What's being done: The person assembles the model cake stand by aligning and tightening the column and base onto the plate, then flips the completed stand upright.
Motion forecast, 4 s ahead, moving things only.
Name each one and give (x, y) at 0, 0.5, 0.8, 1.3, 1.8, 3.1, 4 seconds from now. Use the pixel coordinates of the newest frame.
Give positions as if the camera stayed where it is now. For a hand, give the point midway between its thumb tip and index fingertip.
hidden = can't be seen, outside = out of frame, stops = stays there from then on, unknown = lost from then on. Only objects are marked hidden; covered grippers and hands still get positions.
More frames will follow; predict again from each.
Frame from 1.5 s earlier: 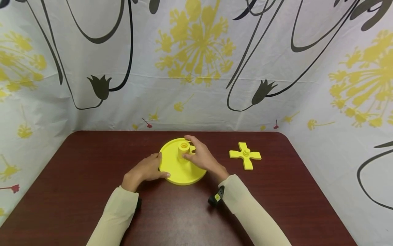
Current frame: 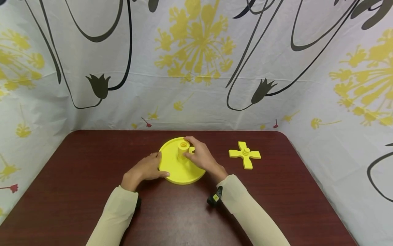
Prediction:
right hand: (187, 146) (187, 146) (186, 147) (187, 146) (187, 146) (248, 142) (256, 153)

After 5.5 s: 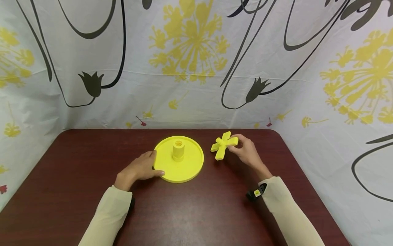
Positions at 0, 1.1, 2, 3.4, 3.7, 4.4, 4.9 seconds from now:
yellow cross-shaped base: (223, 144) (186, 138) (178, 141) stops
right hand: (233, 143) (188, 134) (173, 144) (191, 143) (189, 145) (192, 134) (193, 137)

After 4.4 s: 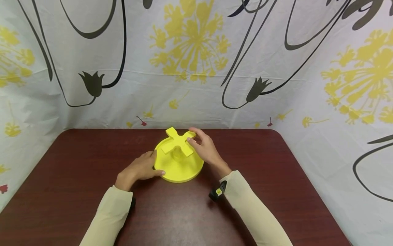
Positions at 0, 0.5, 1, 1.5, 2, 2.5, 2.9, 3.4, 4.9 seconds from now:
right hand: (192, 133) (193, 137) (193, 141) (190, 146) (196, 134) (192, 134) (193, 138) (191, 142) (195, 137)

